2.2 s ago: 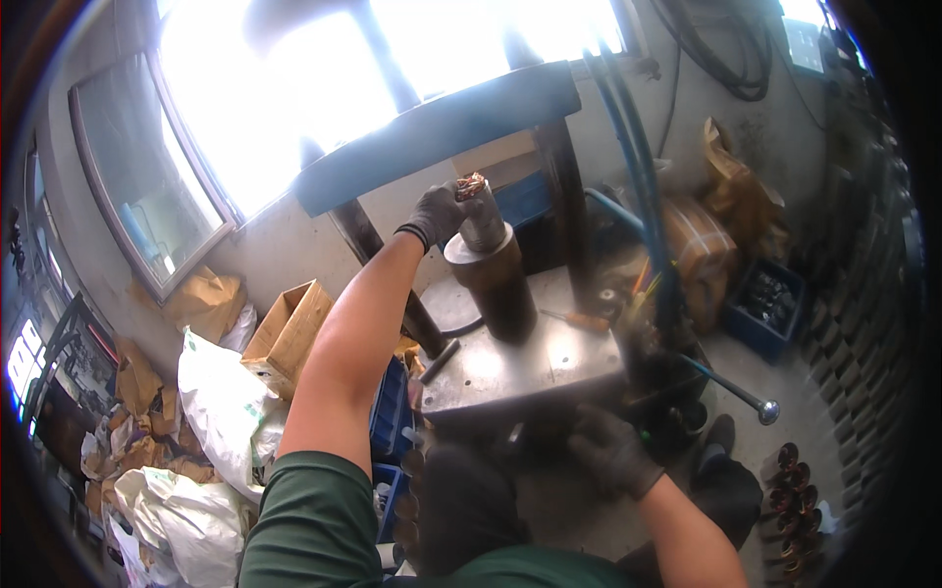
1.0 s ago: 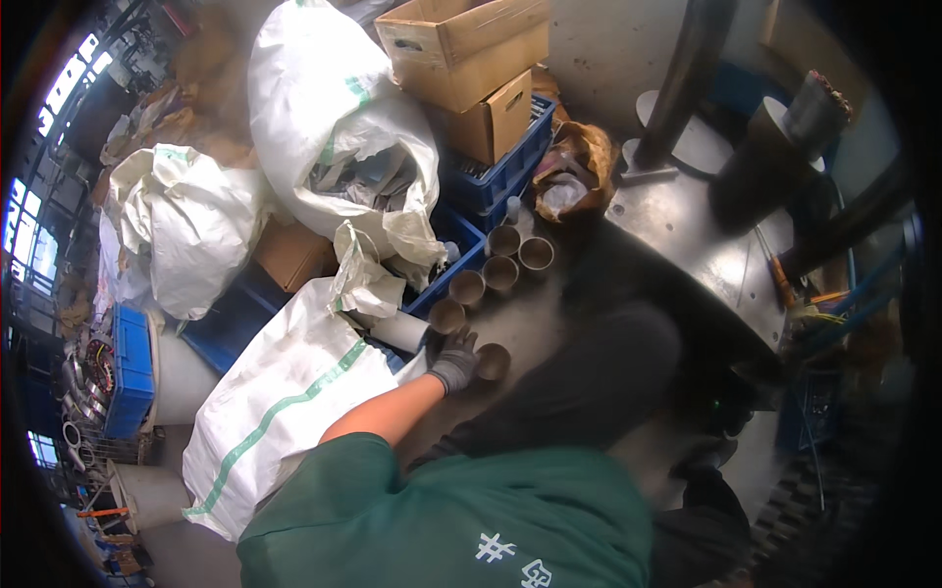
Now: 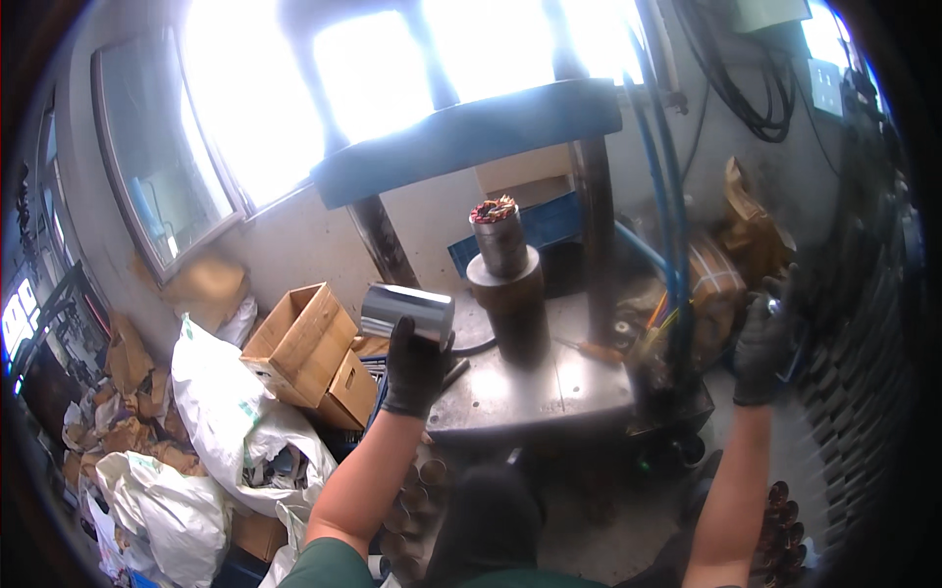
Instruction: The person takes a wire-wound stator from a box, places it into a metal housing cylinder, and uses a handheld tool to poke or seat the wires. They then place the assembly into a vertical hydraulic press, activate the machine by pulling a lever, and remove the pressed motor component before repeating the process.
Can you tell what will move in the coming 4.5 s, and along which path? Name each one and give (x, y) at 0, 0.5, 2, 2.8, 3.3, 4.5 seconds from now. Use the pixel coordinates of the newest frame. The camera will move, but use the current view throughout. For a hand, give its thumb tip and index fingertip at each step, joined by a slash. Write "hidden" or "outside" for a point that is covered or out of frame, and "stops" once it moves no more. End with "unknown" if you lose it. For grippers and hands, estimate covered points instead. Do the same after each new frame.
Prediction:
shiny steel housing cylinder: (408, 313) (440, 195) (483, 185) (500, 178) (501, 178) (492, 189)
blue press lever with ball knob: (771, 307) (762, 314) (721, 418) (724, 444) (728, 445) (735, 421)
left hand: (403, 319)/(424, 305) (444, 183)/(436, 189) (513, 223)/(490, 213) (524, 223)/(499, 210) stops
right hand: (768, 298)/(794, 263) (762, 304)/(784, 268) (745, 457)/(747, 442) (716, 520)/(722, 511) (725, 516)/(731, 509) (755, 447)/(745, 425)

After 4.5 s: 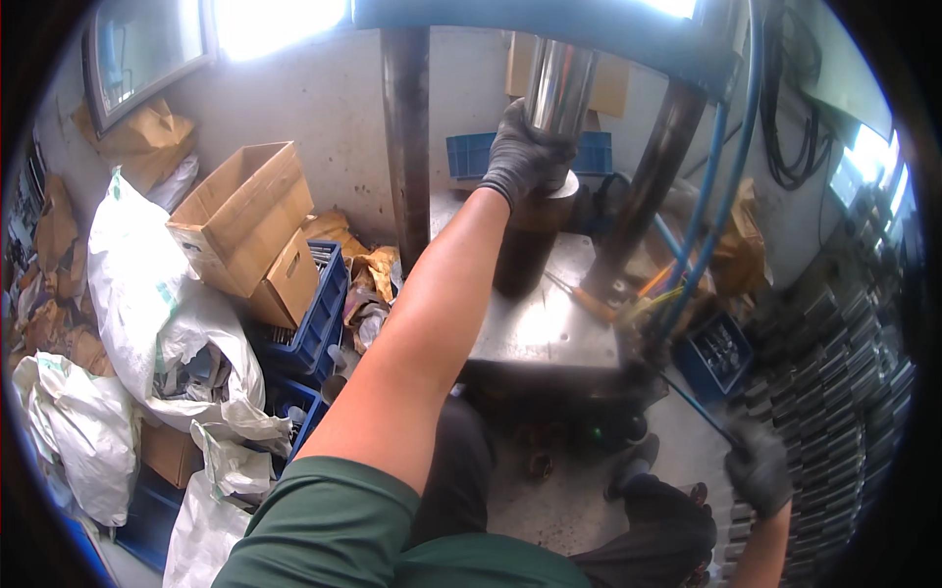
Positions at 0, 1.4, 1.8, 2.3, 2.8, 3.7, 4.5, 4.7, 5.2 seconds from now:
shiny steel housing cylinder: (559, 91) (552, 108) (552, 117) (553, 126) (553, 127) (551, 138) (557, 141) (535, 209) (506, 287)
dull grey metal support tube: hidden hidden hidden hidden hidden hidden hidden (552, 271) (534, 321)
blue press lever with ball knob: (705, 416) (686, 440) (686, 438) (692, 430) (696, 430) (694, 425) (708, 424) (711, 423) (721, 422)
left hand: (579, 143)/(559, 112) (572, 140)/(542, 114) (576, 150)/(544, 116) (573, 147)/(542, 128) (575, 150)/(540, 131) (573, 155)/(536, 135) (571, 186)/(540, 126) (568, 249)/(543, 193) (532, 297)/(509, 284)
right hand: (736, 449)/(734, 426) (681, 503)/(690, 502) (682, 502)/(693, 504) (697, 494)/(701, 487) (702, 498)/(705, 489) (715, 484)/(711, 473) (765, 286)/(783, 259) (763, 358)/(778, 331) (509, 344)/(540, 289)

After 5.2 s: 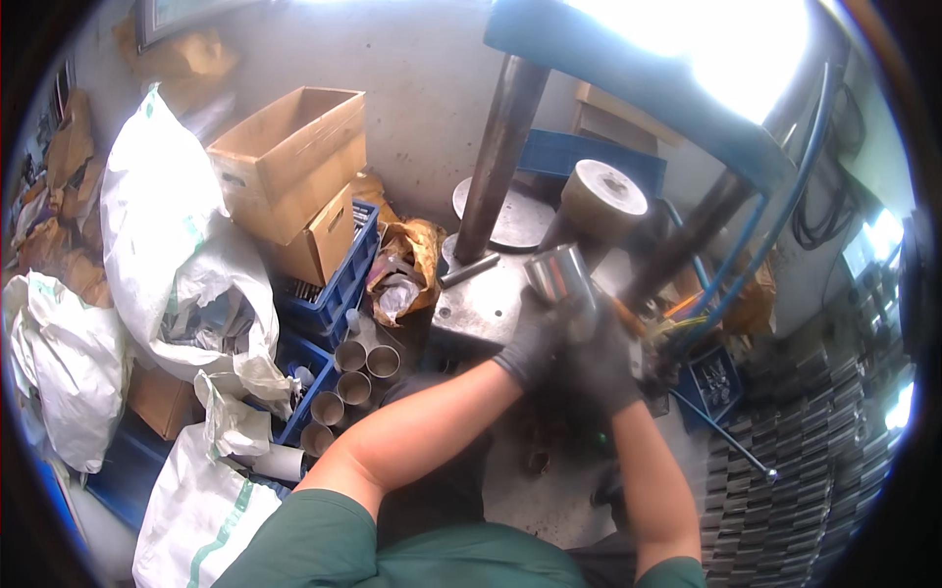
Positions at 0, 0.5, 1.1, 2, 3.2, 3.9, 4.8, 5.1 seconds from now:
shiny steel housing cylinder: (559, 282) (533, 298) (533, 307) (564, 406) (611, 583) (611, 530) (647, 513) (647, 513)
wire-wound stator: hidden hidden hidden hidden hidden (620, 527) (656, 513) (656, 513)
dull grey metal support tube: (578, 319) (554, 321) (649, 291) (610, 167) (610, 167) (610, 167) hidden hidden
left hand: (584, 296)/(557, 280) (541, 274)/(511, 251) (534, 268)/(514, 256) (606, 373)/(613, 360) (518, 454)/(527, 446) (496, 438)/(497, 429) (638, 498)/(649, 489) (661, 515)/(666, 512)
right hand: (557, 337)/(591, 290) (536, 342)/(564, 293) (619, 322)/(654, 281) (597, 379)/(588, 366) (622, 579)/(611, 582) (600, 516)/(599, 520) (677, 582)/(672, 580) outside

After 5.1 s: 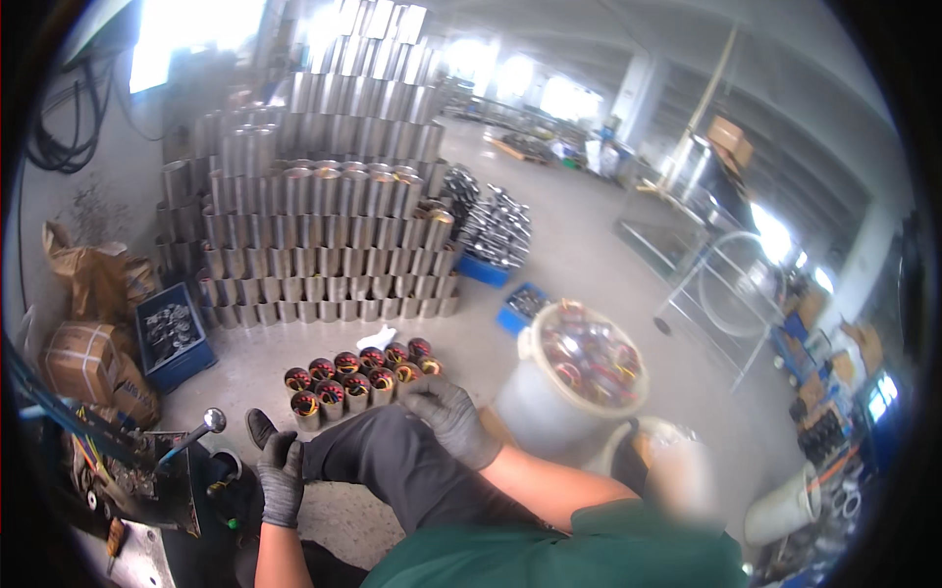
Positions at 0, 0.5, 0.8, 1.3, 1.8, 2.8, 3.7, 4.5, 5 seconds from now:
black waist bag with strap: (630, 462) (630, 462) (630, 462) (641, 477) stops
left hand: (298, 447)/(294, 438) (301, 445)/(300, 440) (297, 439)/(297, 434) (312, 445)/(312, 443) (308, 456)/(308, 455) (359, 435)/(355, 425) (375, 467)/(365, 450) (327, 438)/(329, 436) (309, 428)/(318, 424)
right hand: (410, 399)/(407, 395) (528, 483)/(527, 474) (639, 465)/(636, 459) (652, 504)/(659, 496) (636, 498)/(642, 488) (590, 460)/(582, 449) (362, 446)/(367, 454) (346, 416)/(336, 443) (325, 427)/(319, 429)

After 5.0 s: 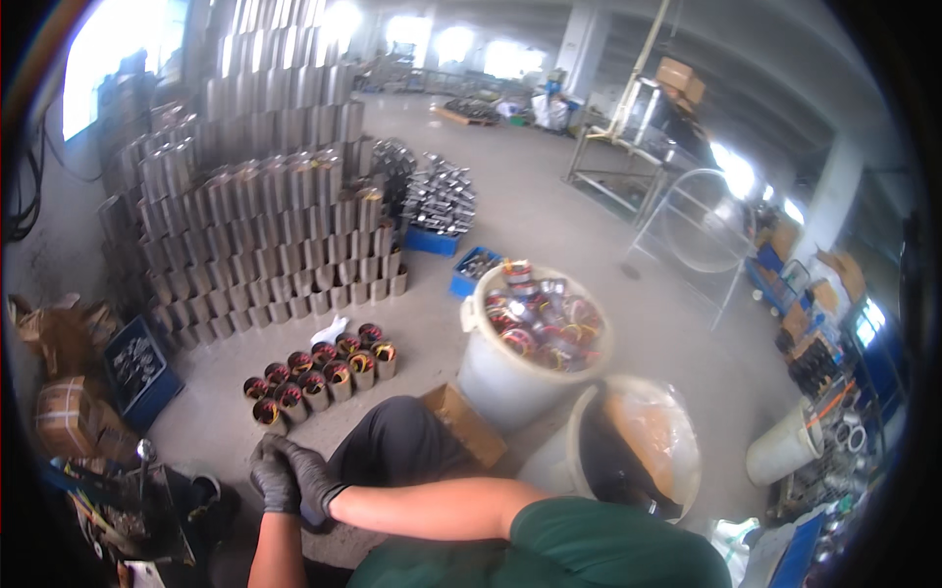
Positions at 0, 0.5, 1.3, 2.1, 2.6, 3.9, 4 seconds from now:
black waist bag with strap: (614, 463) (614, 463) (614, 463) (623, 461) (653, 445) stops
left hand: (268, 437)/(276, 431) (296, 427)/(291, 414) (277, 436)/(281, 441) (258, 449)/(259, 456) (241, 466)/(243, 466) (225, 469)/(231, 469) (227, 471)/(234, 472)
right hand: (274, 436)/(269, 439) (322, 456)/(295, 439) (431, 493)/(415, 476) (643, 455)/(650, 458) (677, 438)/(685, 439) (685, 437)/(681, 418) (685, 436)/(682, 414)

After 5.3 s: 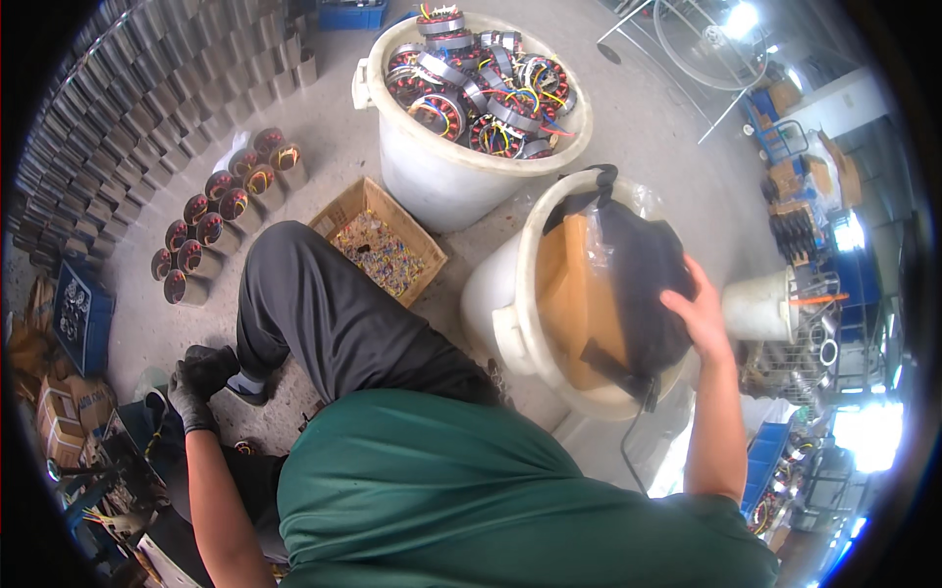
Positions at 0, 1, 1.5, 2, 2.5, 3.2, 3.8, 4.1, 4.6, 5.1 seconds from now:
black waist bag with strap: (645, 288) (637, 288) (631, 280) (624, 277) (624, 273) (629, 277) (625, 282) (636, 330) (600, 339) (595, 328)
left hand: (173, 370)/(181, 367) (173, 364)/(180, 366) (178, 358)/(184, 362) (174, 363)/(180, 366) (163, 370)/(166, 368) (170, 389)/(164, 369) (153, 378)/(160, 377) (160, 373)/(167, 374) (178, 356)/(184, 360) (176, 365)/(177, 362)
right hand: (660, 287)/(670, 252) (666, 291)/(667, 287) (619, 335)/(644, 295) (660, 313)/(650, 278) (660, 305)/(644, 262) (649, 314)/(643, 266) (645, 329)/(640, 282) (704, 296)/(701, 286) (670, 338)/(660, 331) (648, 361)/(658, 297)

